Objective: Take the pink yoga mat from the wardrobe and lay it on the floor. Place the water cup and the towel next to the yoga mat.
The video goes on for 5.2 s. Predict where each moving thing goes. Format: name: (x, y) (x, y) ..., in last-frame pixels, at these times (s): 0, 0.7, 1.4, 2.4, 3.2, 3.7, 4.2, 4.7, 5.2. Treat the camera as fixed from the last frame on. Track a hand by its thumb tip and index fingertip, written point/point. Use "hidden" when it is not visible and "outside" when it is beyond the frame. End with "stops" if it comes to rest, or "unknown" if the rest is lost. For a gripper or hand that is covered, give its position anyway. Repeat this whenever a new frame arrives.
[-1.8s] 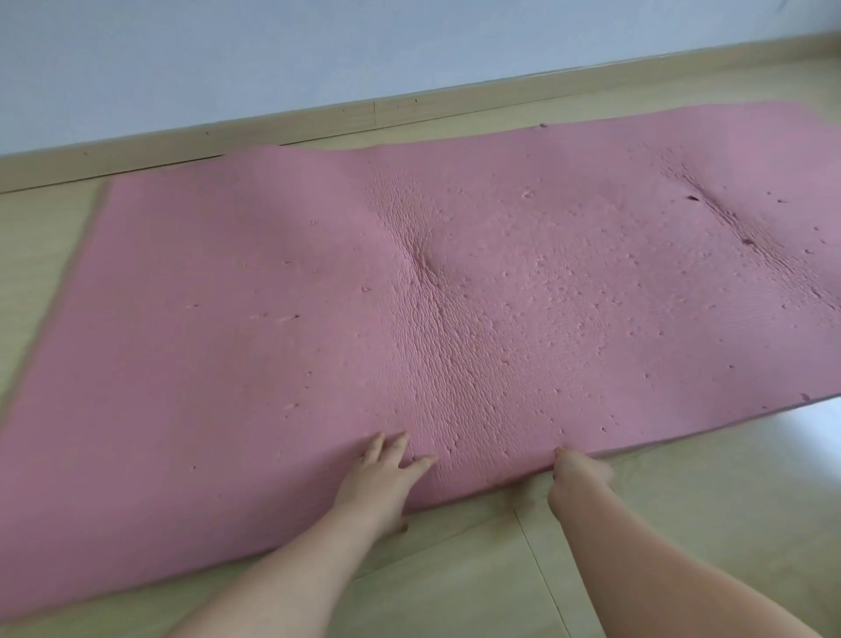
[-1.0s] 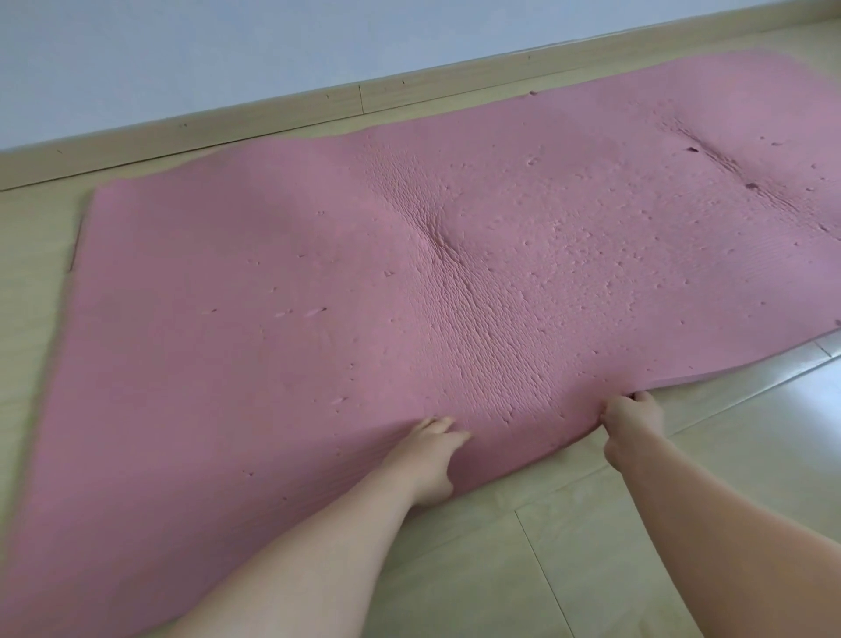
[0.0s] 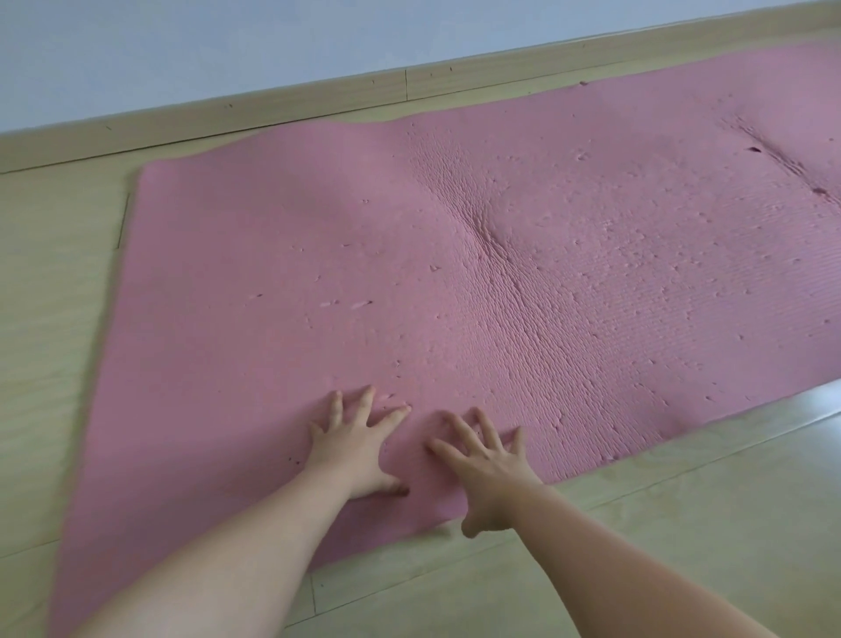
pink yoga mat: (552, 270) (577, 264) (583, 256) (583, 256) (583, 256) (583, 256) hidden hidden hidden
left hand: (408, 489)/(407, 401) (419, 490)/(448, 424) (372, 452)/(392, 400) unknown
right hand: (468, 519)/(430, 432) (532, 486)/(487, 433) (456, 459)/(461, 407) unknown

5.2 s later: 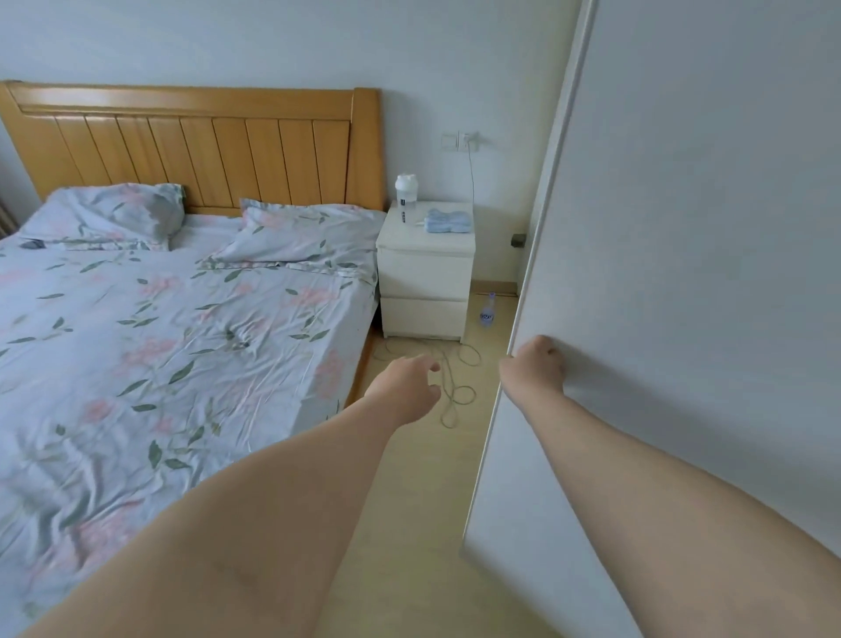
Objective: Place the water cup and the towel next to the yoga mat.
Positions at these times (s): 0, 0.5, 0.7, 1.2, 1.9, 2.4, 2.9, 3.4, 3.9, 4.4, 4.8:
white wardrobe door: (683, 303) (616, 230) (616, 230) (616, 230) hidden hidden hidden hidden hidden hidden hidden
white lidded water cup: (406, 197) (406, 197) (406, 197) (406, 197) (406, 197) (406, 197) (405, 196) (405, 199) (392, 192) (328, 178) (263, 231)
blue striped towel: (448, 221) (448, 221) (448, 221) (448, 221) (448, 221) (448, 221) (448, 221) (447, 221) (434, 209) (363, 183) (298, 224)
left hand: (437, 380)/(436, 359) (433, 287)/(431, 278) (413, 246)/(412, 240) (396, 194)/(396, 192) (404, 189)/(400, 190) (415, 197)/(397, 195) (420, 191)/(402, 193) (417, 197)/(400, 196) (405, 189)/(385, 186) (347, 172)/(319, 172) (282, 216)/(239, 226)
right hand: (515, 361)/(538, 345) (478, 286)/(478, 287) (443, 248)/(443, 251) (422, 197)/(422, 198) (421, 189)/(421, 185) (432, 206)/(431, 209) (437, 217)/(438, 219) (440, 224)/(438, 224) (427, 197)/(430, 200) (352, 170)/(354, 176) (276, 213)/(271, 222)

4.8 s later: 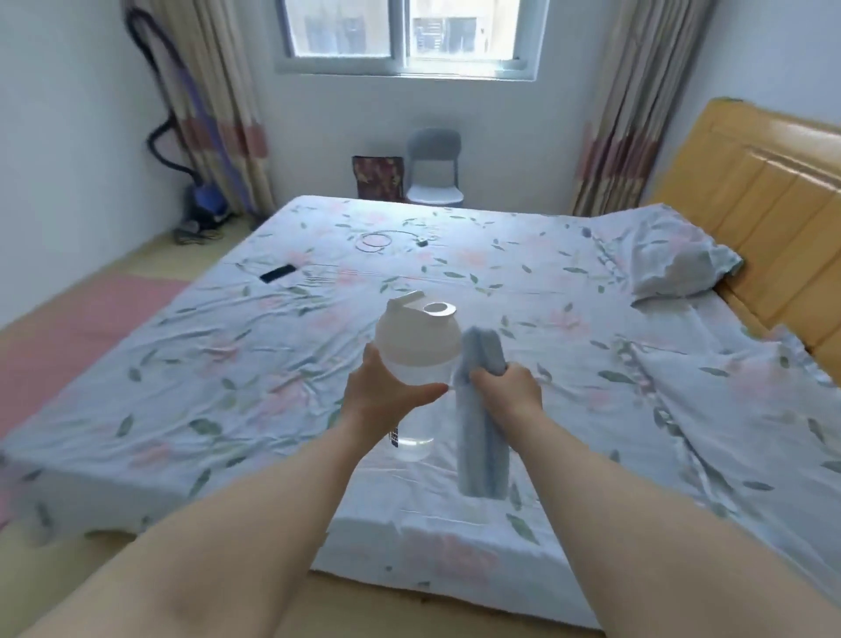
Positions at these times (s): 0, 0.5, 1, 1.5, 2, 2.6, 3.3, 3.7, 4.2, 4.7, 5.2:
white lidded water cup: (417, 368) outside outside outside outside outside outside outside outside outside outside
blue striped towel: (482, 413) (44, 405) outside outside outside outside outside outside outside outside outside
left hand: (444, 381)/(395, 337) outside outside outside outside outside outside outside outside outside outside
right hand: (477, 369)/(482, 372) (29, 372)/(49, 374) outside outside outside outside outside outside outside outside outside

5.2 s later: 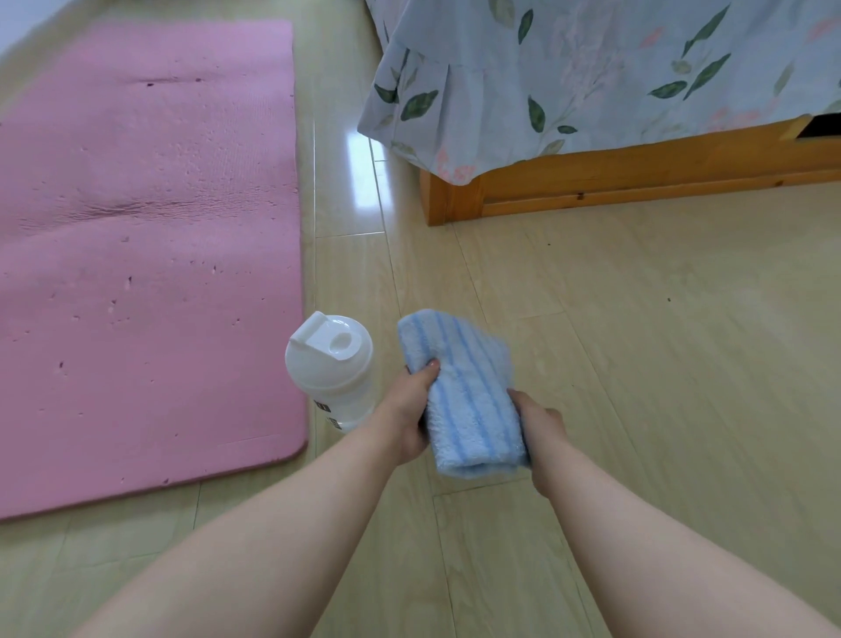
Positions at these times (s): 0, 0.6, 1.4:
blue striped towel: (464, 392) (469, 374) (467, 401)
left hand: (442, 358)/(452, 359) (433, 362)/(400, 328) (436, 409)/(417, 369)
right hand: (501, 395)/(512, 412) (514, 381)/(523, 355) (516, 418)/(537, 395)

